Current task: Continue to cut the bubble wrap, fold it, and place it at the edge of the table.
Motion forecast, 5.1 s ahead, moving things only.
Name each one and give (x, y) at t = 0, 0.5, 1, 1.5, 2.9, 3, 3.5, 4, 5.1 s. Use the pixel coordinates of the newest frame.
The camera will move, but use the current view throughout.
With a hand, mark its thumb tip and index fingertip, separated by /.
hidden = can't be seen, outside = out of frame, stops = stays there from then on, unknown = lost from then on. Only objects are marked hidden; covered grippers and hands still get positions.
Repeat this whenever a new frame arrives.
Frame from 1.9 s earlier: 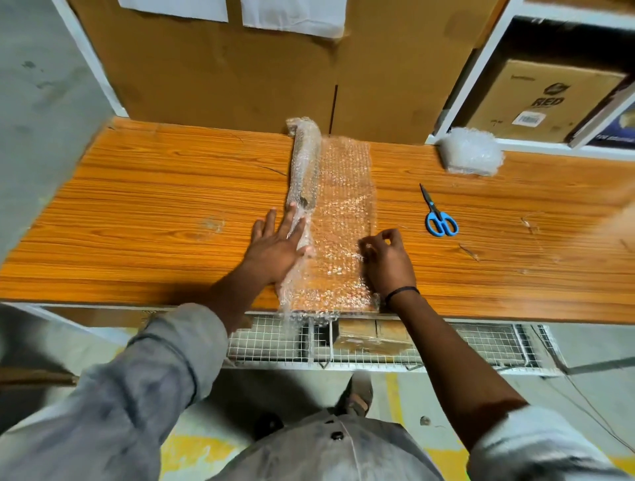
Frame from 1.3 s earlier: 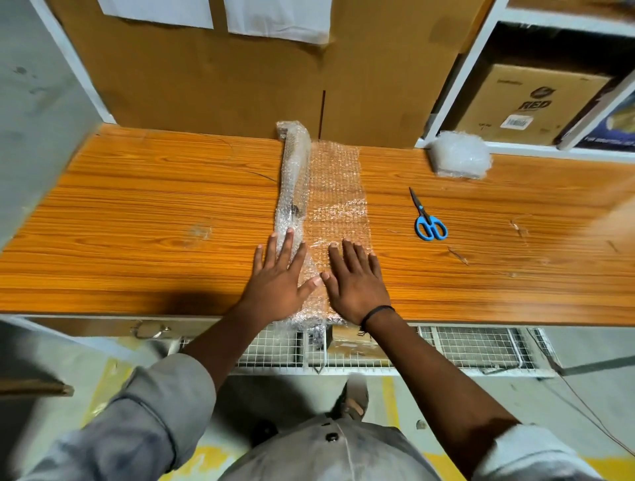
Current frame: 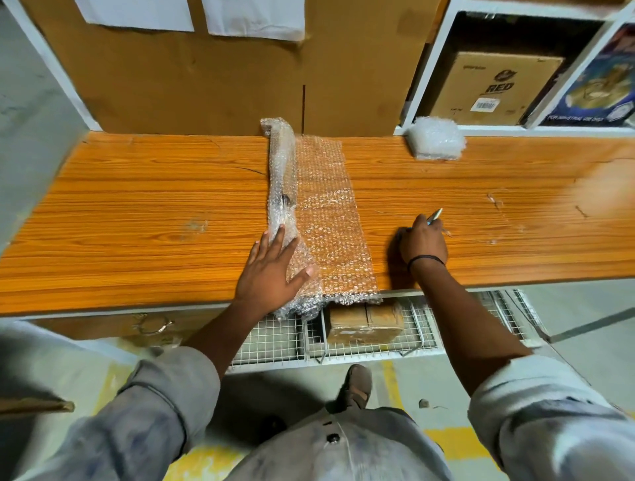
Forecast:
bubble wrap roll: (290, 213) (291, 216) (300, 221) (308, 228) (307, 222) (307, 223) (304, 221) stops
blue-handled scissors: (431, 221) (410, 239) (403, 271) (410, 358) (374, 341) (372, 338) (361, 335) (354, 307) (349, 273)
left hand: (311, 268)/(296, 234) (309, 317)/(317, 266) (313, 309)/(328, 293) (328, 300)/(338, 287) (326, 301)/(336, 290) (324, 302)/(336, 290) (324, 300)/(336, 292) (315, 301)/(327, 288) (320, 286)/(327, 282)
right hand: (413, 237)/(420, 230) (416, 253)/(423, 243) (406, 269)/(407, 258) (397, 351)/(378, 353) (351, 324)/(358, 351) (349, 323)/(358, 350) (336, 326)/(346, 349) (339, 291)/(344, 323) (333, 271)/(342, 286)

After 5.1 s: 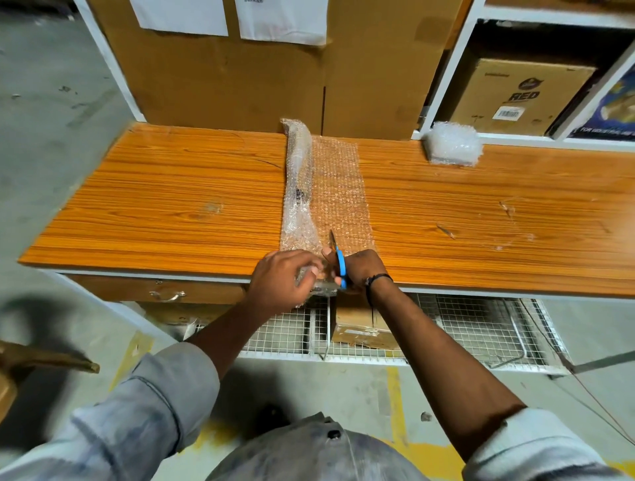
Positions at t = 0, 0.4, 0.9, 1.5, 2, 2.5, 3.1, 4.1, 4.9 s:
bubble wrap roll: (303, 203) (302, 197) (299, 196) (296, 196) (295, 195) (296, 196) (296, 196) (298, 193) (305, 222)
blue-handled scissors: (339, 259) (337, 258) (328, 238) (325, 240) (330, 234) (332, 235) (331, 223) (330, 197) (333, 187)
left hand: (312, 268)/(319, 266) (325, 232)/(325, 227) (310, 243)/(320, 229) (318, 232)/(318, 229) (317, 230)/(319, 227) (320, 229)/(319, 229) (313, 233)/(316, 224) (319, 225)/(317, 226) (318, 183)/(319, 179)
right hand: (328, 258)/(335, 273) (323, 253)/(339, 265) (319, 235)/(330, 251) (323, 250)/(331, 245) (322, 232)/(334, 239) (323, 236)/(332, 242) (324, 221)/(331, 235) (324, 199)/(329, 208) (329, 191)/(339, 192)

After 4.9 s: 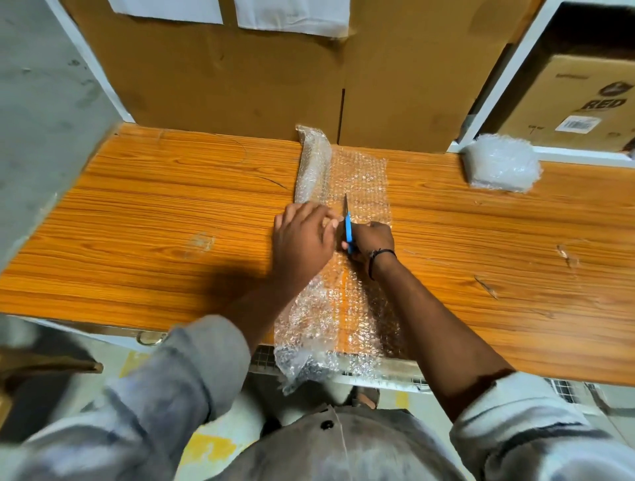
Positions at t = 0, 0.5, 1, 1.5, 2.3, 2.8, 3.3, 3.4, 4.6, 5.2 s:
bubble wrap roll: (310, 273) (341, 235) (310, 216) (293, 206) (296, 204) (291, 198) (290, 197) (291, 198) (341, 201) (341, 201)
blue-handled scissors: (348, 222) (353, 220) (350, 215) (345, 197) (346, 183) (349, 175) (353, 156) (356, 154) (434, 227) (434, 227)
bubble wrap strip: hidden hidden hidden hidden hidden hidden (365, 250) (365, 250) (373, 218) (379, 214)
left hand: (329, 224)/(331, 218) (343, 195)/(339, 192) (339, 191)/(335, 191) (331, 190)/(334, 189) (329, 188)/(334, 184) (338, 186)/(334, 188) (336, 190)/(334, 190) (334, 190)/(333, 190) (380, 206)/(378, 175) (366, 234)/(369, 221)
right hand: (343, 228)/(355, 229) (342, 224)/(355, 233) (340, 214)/(353, 230) (337, 194)/(344, 216) (340, 183)/(338, 203) (345, 182)/(346, 189) (339, 159)/(351, 169) (342, 155)/(359, 163) (374, 239)/(374, 234) (385, 255)/(381, 243)

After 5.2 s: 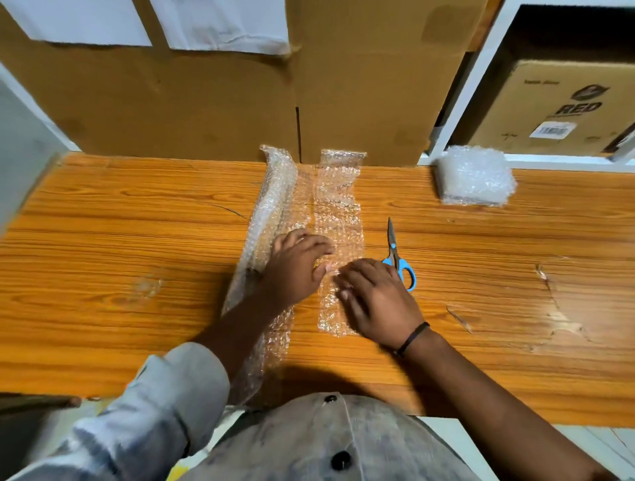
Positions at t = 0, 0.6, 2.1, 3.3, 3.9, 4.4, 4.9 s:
bubble wrap strip: (340, 243) (338, 232) (338, 225) (337, 229) (335, 223) (337, 222) (341, 227)
left hand: (327, 265)/(331, 250) (311, 277)/(328, 279) (332, 291)/(329, 264) (318, 271)/(310, 226) (310, 255)/(310, 228) (321, 279)/(325, 258) (316, 253)/(319, 256)
right hand: (345, 292)/(341, 278) (355, 279)/(350, 278) (345, 288)/(344, 272) (364, 242)/(366, 249) (340, 251)/(344, 230) (331, 262)/(337, 239) (351, 275)/(351, 249)

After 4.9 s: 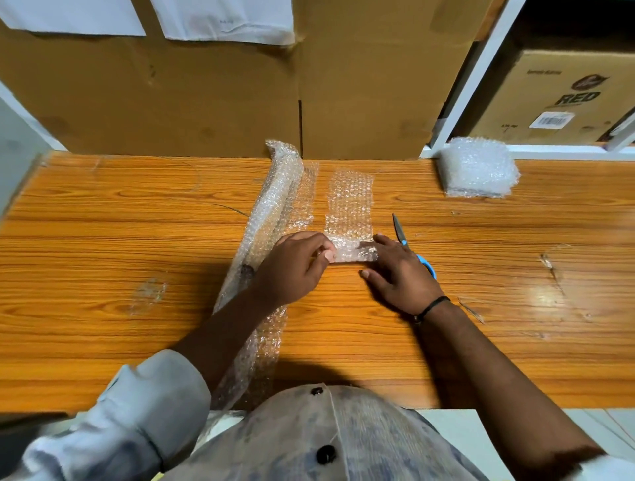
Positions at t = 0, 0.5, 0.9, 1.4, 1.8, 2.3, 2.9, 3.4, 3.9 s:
bubble wrap strip: (350, 223) (354, 224) (351, 220) (351, 219) (347, 237) (351, 214) (348, 206) stops
left hand: (329, 250)/(330, 254) (330, 251)/(325, 218) (330, 240)/(327, 215) (335, 250)/(337, 242) (332, 242)/(336, 239) (334, 229)/(323, 197) (334, 219)/(325, 185) (339, 223)/(343, 219) (347, 209)/(337, 179)
right hand: (363, 271)/(361, 245) (371, 237)/(374, 236) (379, 227)/(391, 200) (351, 260)/(355, 231) (371, 261)/(361, 245) (369, 212)/(373, 221) (354, 221)/(353, 205) (358, 229)/(363, 211) (362, 206)/(361, 205)

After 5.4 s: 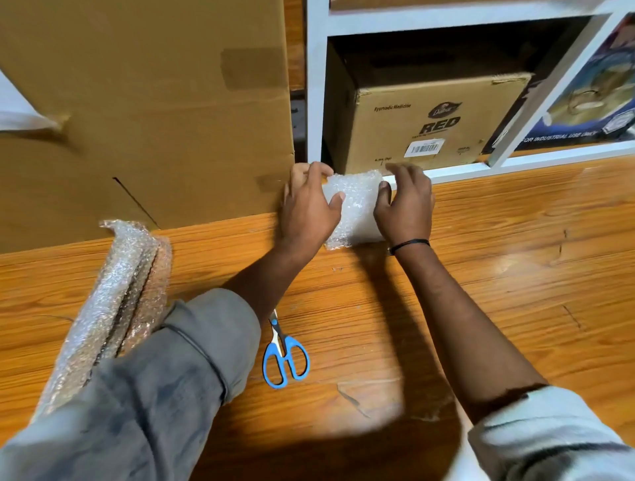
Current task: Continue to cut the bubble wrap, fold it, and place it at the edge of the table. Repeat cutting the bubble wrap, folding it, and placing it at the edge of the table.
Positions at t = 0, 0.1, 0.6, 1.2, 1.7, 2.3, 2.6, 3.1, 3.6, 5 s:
bubble wrap roll: (104, 317) (104, 317) (104, 317) (104, 317) (104, 317) (104, 317) (111, 341) (124, 358) (187, 360) (169, 358)
bubble wrap strip: (354, 203) (356, 202) (344, 207) (340, 209) (353, 208) stops
left hand: (341, 194)/(331, 175) (346, 195)/(339, 173) (346, 217)/(338, 193) (336, 210)/(333, 187) (282, 255)/(273, 227) (186, 338)/(179, 304) (111, 386)/(107, 343) (46, 405)/(36, 357) (120, 411)/(99, 360) (95, 395)/(67, 365)
right hand: (384, 187)/(388, 169) (374, 190)/(371, 170) (347, 217)/(349, 193) (346, 214)/(352, 188) (302, 269)/(305, 239) (202, 344)/(208, 309) (129, 394)/(144, 356) (119, 393)/(130, 356) (147, 377)/(154, 348) (197, 376)/(198, 349)

